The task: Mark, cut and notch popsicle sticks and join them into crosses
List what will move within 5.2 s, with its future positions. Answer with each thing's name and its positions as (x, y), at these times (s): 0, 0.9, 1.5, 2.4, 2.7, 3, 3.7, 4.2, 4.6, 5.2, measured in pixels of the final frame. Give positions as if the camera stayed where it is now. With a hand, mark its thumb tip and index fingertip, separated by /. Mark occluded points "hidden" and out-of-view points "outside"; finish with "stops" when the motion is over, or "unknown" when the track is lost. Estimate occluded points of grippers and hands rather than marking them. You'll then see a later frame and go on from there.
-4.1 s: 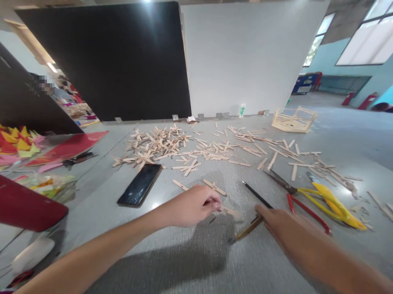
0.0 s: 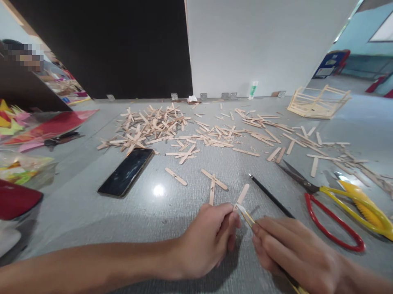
yellow utility knife: (273, 255) (286, 256) (296, 257) (296, 250) (296, 248) (310, 238) (314, 232) (290, 212) (324, 226) (318, 233)
marked popsicle stick: (238, 204) (240, 207) (244, 209) (232, 198) (235, 198) (238, 200) (244, 212) (242, 215) (241, 206) (238, 201)
left hand: (240, 213)/(233, 238) (246, 219)/(235, 245) (245, 220)/(240, 243) (238, 202)/(238, 222) (239, 203)/(240, 224) (239, 208)/(242, 228) (241, 219)/(240, 244) (239, 228)/(234, 244) (242, 212)/(240, 235) (240, 206)/(239, 229)

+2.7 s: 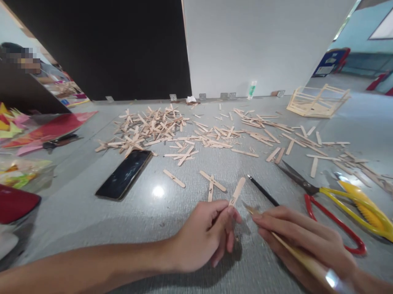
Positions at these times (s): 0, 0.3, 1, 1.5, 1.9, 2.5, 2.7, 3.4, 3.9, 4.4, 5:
yellow utility knife: (295, 252) (309, 242) (313, 236) (289, 215) (323, 230) (317, 237) (318, 242) (286, 205) (284, 213) (301, 248) (310, 254)
marked popsicle stick: (233, 200) (237, 202) (242, 214) (241, 217) (239, 209) (236, 203) (236, 203) (219, 188) (221, 190) (235, 200) (242, 212)
left hand: (237, 206)/(239, 227) (238, 210)/(241, 231) (240, 222)/(239, 247) (237, 231)/(233, 247) (240, 215)/(238, 238) (238, 209)/(238, 232) (237, 207)/(235, 230) (228, 194)/(225, 215) (229, 195)/(226, 220) (237, 207)/(238, 229) (242, 225)/(231, 244)
right hand: (269, 228)/(255, 226) (274, 226)/(259, 217) (268, 223)/(253, 220) (257, 216)/(247, 221) (270, 221)/(260, 218) (264, 222)/(258, 215) (263, 225)/(255, 218) (292, 170)/(287, 212) (272, 183)/(279, 210) (272, 237)/(262, 226) (271, 236)/(254, 229)

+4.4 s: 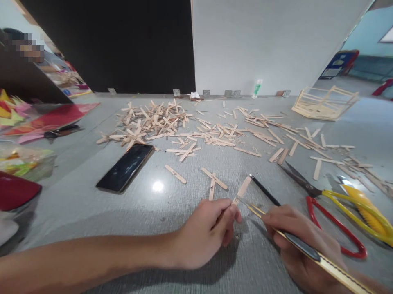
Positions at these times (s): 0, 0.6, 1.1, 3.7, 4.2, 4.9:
yellow utility knife: (304, 249) (312, 256) (312, 253) (273, 268) (316, 234) (305, 258)
marked popsicle stick: (237, 198) (243, 211) (246, 211) (243, 208) (243, 209) (240, 201)
left hand: (238, 206)/(238, 227) (242, 224)/(231, 242) (243, 220)/(237, 243) (243, 215)/(234, 238) (243, 216)/(234, 242) (239, 207)/(239, 230)
right hand: (274, 237)/(264, 226) (273, 235)/(255, 228) (266, 232)/(256, 228) (267, 263)/(244, 239) (272, 226)/(257, 219) (282, 242)/(266, 228)

